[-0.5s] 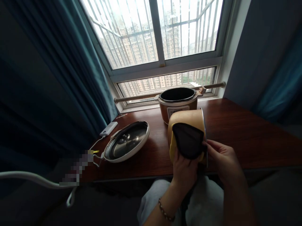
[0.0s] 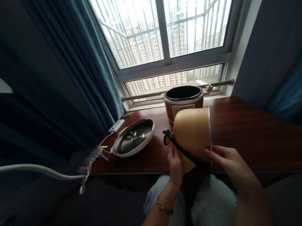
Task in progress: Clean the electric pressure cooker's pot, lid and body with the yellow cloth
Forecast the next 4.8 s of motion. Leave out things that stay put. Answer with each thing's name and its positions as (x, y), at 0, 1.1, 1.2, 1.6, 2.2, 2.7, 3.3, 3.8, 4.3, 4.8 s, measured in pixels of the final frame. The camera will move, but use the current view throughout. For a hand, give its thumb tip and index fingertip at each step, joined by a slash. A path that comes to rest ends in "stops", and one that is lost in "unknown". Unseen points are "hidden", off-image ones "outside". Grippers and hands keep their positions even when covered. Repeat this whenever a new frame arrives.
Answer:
yellow cloth with dark backing: (180, 154) (194, 152) (178, 146) (181, 158) (180, 152) (176, 149) (176, 152) (186, 152) (178, 147) (173, 147)
golden inner pot: (193, 134) (196, 132) (196, 133) (196, 133) (196, 134) (197, 133) (199, 135) (201, 131) (200, 134) (200, 137)
left hand: (175, 147)/(172, 137) (200, 168)/(209, 159) (192, 160)/(195, 149) (176, 148)/(173, 141) (192, 166)/(198, 158) (181, 157)/(179, 147) (177, 151)/(174, 142) (193, 167)/(201, 161) (189, 164)/(194, 153) (181, 156)/(180, 144)
right hand: (205, 152)/(200, 146) (210, 146)/(207, 142) (211, 146)/(208, 141) (211, 151)/(205, 148) (213, 143)/(208, 141) (212, 147)/(206, 142) (214, 142)/(210, 138) (217, 139)/(216, 134) (214, 146)/(207, 142) (212, 153)/(205, 141)

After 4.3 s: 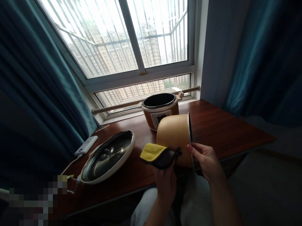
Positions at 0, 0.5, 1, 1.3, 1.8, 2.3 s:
left hand: (171, 170)/(174, 158) (162, 164)/(160, 152) (175, 172)/(180, 162) (172, 167)/(176, 155) (169, 166)/(169, 153) (167, 167)/(167, 155)
right hand: (186, 147)/(182, 145) (184, 155)/(180, 144) (188, 145)/(184, 142) (185, 150)/(181, 143) (187, 146)/(183, 142) (188, 141)/(185, 139)

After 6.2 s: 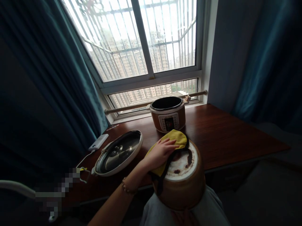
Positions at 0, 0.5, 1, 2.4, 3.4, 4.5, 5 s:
yellow cloth with dark backing: (170, 146) (163, 165) (181, 174) (172, 155) (200, 184) (201, 184) (188, 163)
left hand: (175, 150)/(181, 147) (167, 187)/(172, 172) (155, 200)/(158, 179) (162, 190)/(156, 172) (164, 191)/(158, 172) unknown

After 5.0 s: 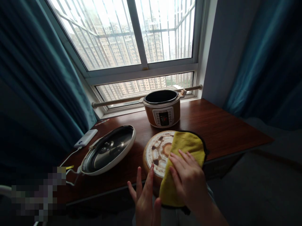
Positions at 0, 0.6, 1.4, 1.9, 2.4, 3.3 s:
yellow cloth with dark backing: (184, 160) (166, 166) (143, 152) (143, 167) (159, 191) (181, 166)
left hand: (158, 196)/(152, 170) (177, 186)/(173, 167) (144, 141)/(146, 137) (142, 166)/(145, 159) (171, 199)/(149, 189) (148, 170)/(139, 159)
right hand: (172, 168)/(167, 157) (192, 158)/(187, 145) (192, 160)/(190, 145) unknown

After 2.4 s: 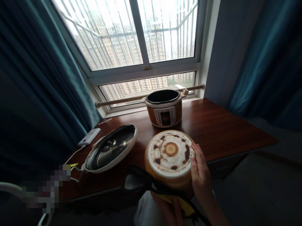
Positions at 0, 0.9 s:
yellow cloth with dark backing: (160, 189) (182, 166)
left hand: (172, 197)/(151, 188) (150, 168)/(141, 157)
right hand: (194, 159)/(192, 146) (189, 189)/(182, 176)

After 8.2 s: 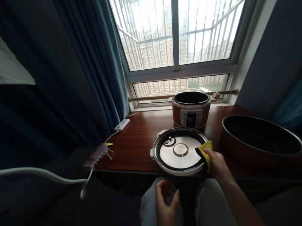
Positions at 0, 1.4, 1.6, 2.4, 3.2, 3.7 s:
yellow cloth with dark backing: (205, 154) (187, 151) (182, 153) (161, 159) (231, 182) (206, 172)
left hand: (174, 187)/(167, 183) (185, 185)/(176, 167) (186, 185)/(176, 166) (188, 191)/(179, 169) (202, 176)/(197, 166) (186, 176)/(184, 161)
right hand: (202, 150)/(202, 153) (191, 152)/(194, 152) unknown

